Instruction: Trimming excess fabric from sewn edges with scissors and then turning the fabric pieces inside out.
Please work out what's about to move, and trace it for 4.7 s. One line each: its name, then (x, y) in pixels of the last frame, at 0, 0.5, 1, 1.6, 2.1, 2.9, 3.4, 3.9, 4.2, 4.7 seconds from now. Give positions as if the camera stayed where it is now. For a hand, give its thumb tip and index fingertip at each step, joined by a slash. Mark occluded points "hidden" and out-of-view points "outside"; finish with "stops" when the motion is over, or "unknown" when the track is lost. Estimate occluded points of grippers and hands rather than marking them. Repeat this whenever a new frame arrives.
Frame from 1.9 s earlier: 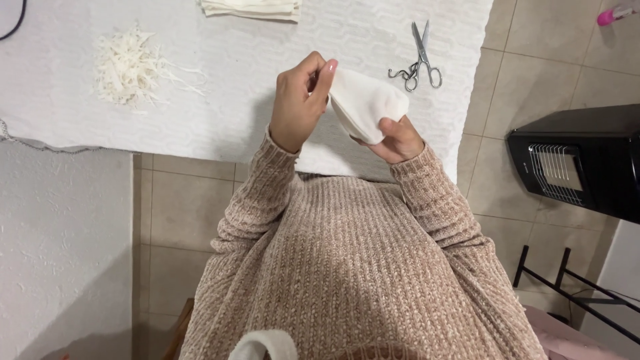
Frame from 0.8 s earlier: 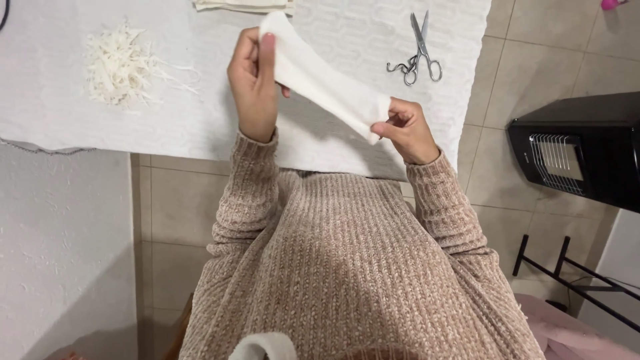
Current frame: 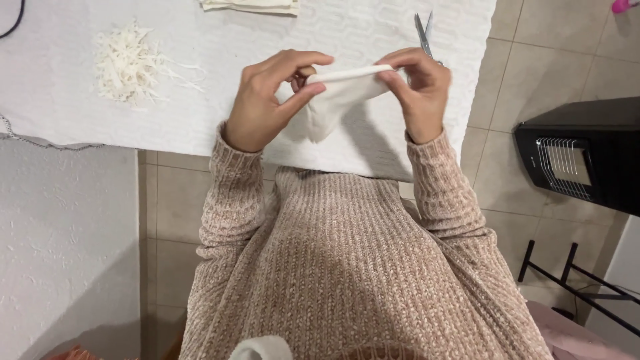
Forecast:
white fabric pouch: (342, 94) (350, 108) (337, 94) (335, 98) (340, 100) (357, 103) (368, 107) (396, 107) (417, 122) (440, 127)
metal scissors: (426, 45) (426, 45) (405, 68) (427, 78) (363, 159) hidden hidden hidden hidden hidden
left hand: (325, 86)/(327, 62) (319, 96)/(319, 90) (349, 98)/(352, 73) (328, 139)/(326, 126) (330, 133)/(330, 129) (355, 91)/(352, 85) (368, 91)/(371, 86) (404, 101)/(417, 68) (424, 107)/(429, 90) (445, 109)/(444, 98)
right hand: (372, 78)/(380, 70) (383, 79)/(387, 73) (387, 66)/(426, 46) (420, 75)/(420, 74) (365, 174)/(355, 170) (354, 128)/(353, 120) (368, 127)/(368, 120) (393, 138)/(396, 123) (412, 144)/(415, 138) (428, 143)/(431, 141)

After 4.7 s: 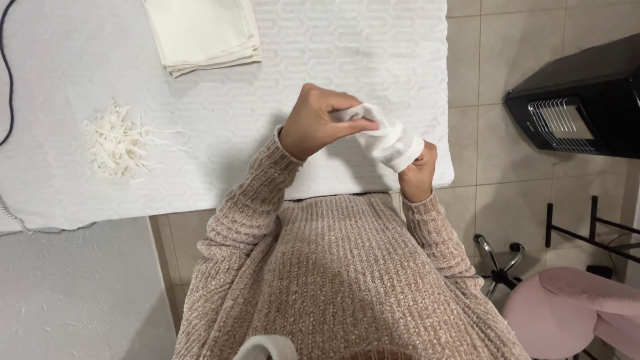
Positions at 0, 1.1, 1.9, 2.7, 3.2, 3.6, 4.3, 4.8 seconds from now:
white fabric pouch: (385, 138) (386, 149) (386, 146) (372, 128) (371, 129) (382, 131) (384, 142) (362, 89)
left hand: (373, 126)/(370, 116) (373, 131)/(372, 130) (373, 125)/(369, 121) (408, 87)/(394, 86) (364, 98)/(364, 59) (372, 121)/(358, 62) (384, 135)/(359, 91) (349, 97)/(353, 67)
right hand: (386, 152)/(389, 149) (385, 159)/(390, 157) (383, 158)/(389, 155) (374, 158)/(370, 151) (381, 161)/(374, 146) (373, 168)/(371, 153) (369, 176)/(369, 159) (402, 149)/(403, 156)

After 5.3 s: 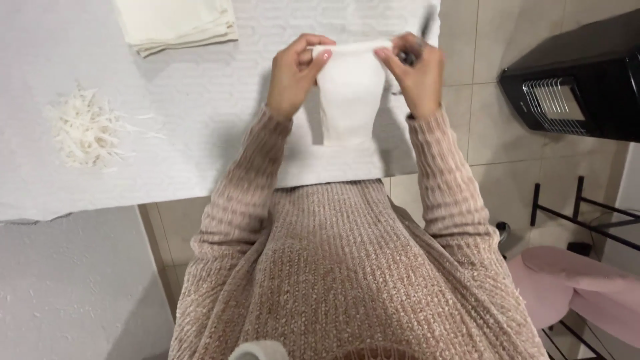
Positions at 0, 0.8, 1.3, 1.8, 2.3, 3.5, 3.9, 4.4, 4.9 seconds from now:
white fabric pouch: (351, 90) (308, 58) (311, 77) stops
metal scissors: (418, 45) (367, 40) (364, 40) (368, 54) (364, 97) stops
white fabric pouch: hidden hidden hidden hidden outside (246, 140) (236, 120) (247, 124) (255, 122)
left hand: (327, 57)/(330, 42) (333, 65)/(327, 18) unknown
right hand: (374, 53)/(386, 52) (375, 56)/(375, 43) (369, 53)/(376, 37) (371, 80)/(379, 66) (337, 113)/(336, 101) (260, 152)/(255, 153) (256, 144)/(255, 155) (253, 114)/(263, 105) (251, 114)/(267, 106)

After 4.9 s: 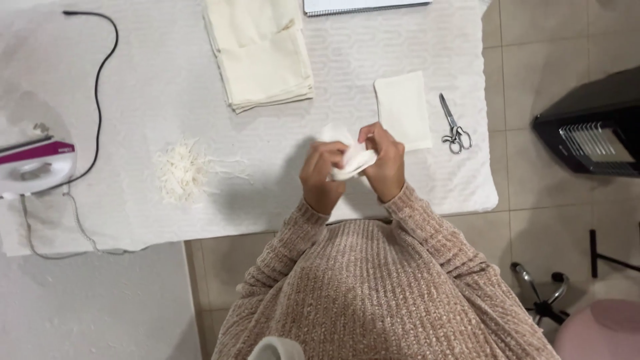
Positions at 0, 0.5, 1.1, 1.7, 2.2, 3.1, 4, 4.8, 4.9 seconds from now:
white fabric pouch: (348, 156) (342, 153) (326, 163) (332, 172) (345, 166) (332, 152) (348, 170) (344, 157) (343, 155)
left hand: (349, 151)/(339, 164) (327, 131)/(325, 127) (322, 146)/(301, 138) (341, 148)/(311, 144) (338, 150)/(337, 146) (310, 150)/(322, 140) (344, 169)/(343, 168) (339, 151)/(344, 146) (337, 149)/(342, 144)
right hand: (343, 149)/(358, 142) (337, 161)/(352, 171) (326, 176)/(332, 179) (330, 166)/(343, 171) (347, 150)/(357, 149) (349, 151)/(338, 143) (367, 166)/(352, 170) (363, 168)/(348, 166) (362, 156)/(344, 151)

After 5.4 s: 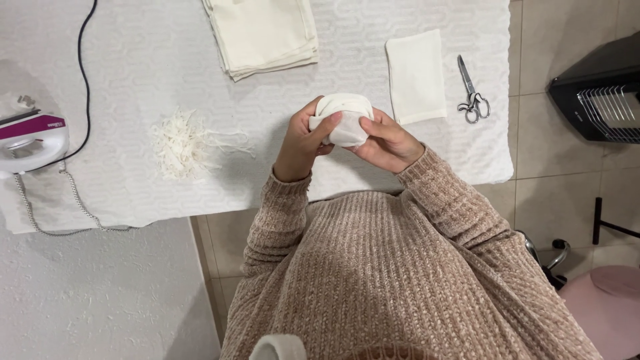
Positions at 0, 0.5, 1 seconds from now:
white fabric pouch: (342, 119) (357, 113) (341, 134)
left hand: (338, 113)/(342, 110) (319, 105)/(305, 88) (290, 126)/(300, 122)
right hand: (362, 118)/(338, 106) (377, 94)/(355, 101) (369, 122)/(355, 123)

